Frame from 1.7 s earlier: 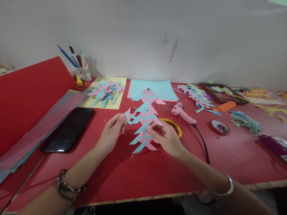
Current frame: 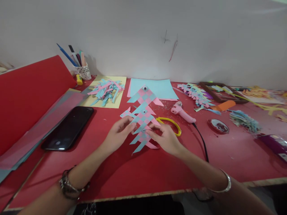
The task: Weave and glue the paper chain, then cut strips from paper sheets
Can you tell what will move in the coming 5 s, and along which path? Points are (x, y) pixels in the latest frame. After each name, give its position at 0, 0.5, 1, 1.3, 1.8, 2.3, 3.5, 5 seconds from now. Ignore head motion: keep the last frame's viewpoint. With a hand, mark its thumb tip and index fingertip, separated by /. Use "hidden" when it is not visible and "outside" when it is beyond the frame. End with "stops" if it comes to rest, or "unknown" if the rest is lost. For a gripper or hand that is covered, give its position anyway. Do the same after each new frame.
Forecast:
pink and blue woven paper fish chain: (144, 118) (150, 114) (150, 114) (148, 116) (144, 119) (146, 116) (153, 113) (134, 122)
left hand: (136, 123)/(135, 128) (135, 123)/(129, 122) (130, 116)/(124, 130) (136, 126)/(139, 122) (141, 130)/(140, 132) (132, 118)/(126, 131) unknown
right hand: (146, 130)/(147, 136) (150, 125)/(149, 130) (151, 125)/(149, 130) (148, 128)/(148, 133) (145, 131)/(147, 136) (148, 128)/(148, 133) (154, 121)/(153, 124) (145, 132)/(143, 134)

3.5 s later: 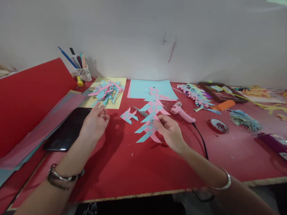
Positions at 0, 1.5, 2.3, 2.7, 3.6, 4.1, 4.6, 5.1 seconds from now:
pink and blue woven paper fish chain: (152, 113) (134, 122) (136, 122) (125, 114) (124, 112) stops
pink hot glue gun: (181, 112) (181, 112) (181, 112) (181, 112) (174, 113) (167, 123) stops
right hand: (154, 121)/(153, 124) (145, 132)/(143, 134) (146, 128)/(147, 131) (181, 113)/(183, 110) (164, 117)/(170, 119) (160, 123)/(167, 126) stops

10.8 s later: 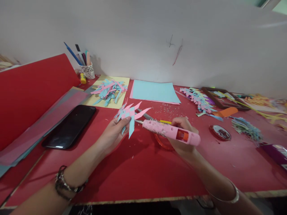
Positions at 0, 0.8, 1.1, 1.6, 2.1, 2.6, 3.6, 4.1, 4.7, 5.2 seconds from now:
pink hot glue gun: (170, 131) (171, 130) (172, 130) (174, 128) (176, 128) (178, 126) (180, 123) (167, 136) (170, 134) (172, 134)
right hand: (167, 128)/(172, 129) (168, 127)/(172, 130) (170, 126)/(173, 131) (172, 126)/(175, 131) (175, 125)/(177, 130) (173, 124)/(177, 128) (169, 121)/(173, 125) (171, 126)/(170, 131) (173, 127)/(174, 132) (173, 127)/(174, 131)

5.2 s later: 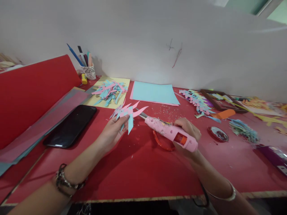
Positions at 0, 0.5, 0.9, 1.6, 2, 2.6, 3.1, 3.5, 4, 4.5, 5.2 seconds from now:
pink and blue woven paper fish chain: (125, 112) (126, 112) (124, 111) (113, 104) (105, 99) (104, 99) (112, 105) (121, 109) (124, 111) stops
small woven paper fish: hidden hidden hidden (125, 116) (125, 116) (129, 115) (148, 115) (149, 125) (146, 127) stops
pink hot glue gun: (170, 133) (167, 134) (175, 127) (180, 118) (182, 120) stops
left hand: (129, 115)/(126, 122) (131, 115)/(126, 123) (130, 114)/(125, 122) (121, 107)/(115, 115) (113, 102)/(107, 110) (113, 103)/(108, 109) (122, 109)/(118, 113) (130, 115)/(126, 119) (132, 117)/(130, 119) stops
right hand: (172, 127)/(173, 131) (169, 128)/(170, 132) (175, 121)/(177, 125) (184, 122)/(183, 120) (135, 116)/(127, 111) (130, 120)/(131, 115) (147, 118)/(147, 115) (148, 124)/(149, 127) (145, 125)/(146, 128) stops

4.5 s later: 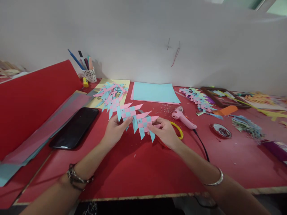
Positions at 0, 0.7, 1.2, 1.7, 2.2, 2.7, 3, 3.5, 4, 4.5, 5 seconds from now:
pink and blue woven paper fish chain: (125, 112) (125, 112) (126, 112) (127, 113) (127, 113) (128, 114) (128, 114) (131, 122) (129, 127) stops
small woven paper fish: (146, 126) (146, 126) (146, 128) (146, 128) (147, 129) (148, 130) (148, 130) (142, 140) (139, 144) stops
left hand: (134, 118)/(131, 118) (134, 118)/(132, 118) (135, 119)/(132, 120) (134, 120)/(133, 122) (134, 120)/(134, 122) (135, 121)/(134, 124) (135, 121)/(133, 124) (136, 126)/(128, 132) (121, 135)/(125, 134) (121, 143)/(130, 142) (119, 142)/(131, 142)
right hand: (146, 125)/(147, 127) (145, 125)/(147, 128) (146, 126)/(145, 124) (145, 126)/(143, 125) (145, 125)/(143, 125) (145, 125)/(142, 125) (144, 125)/(141, 127) (150, 124)/(150, 123) (144, 136)/(141, 135) (142, 139)/(139, 137) (143, 140)/(137, 139)

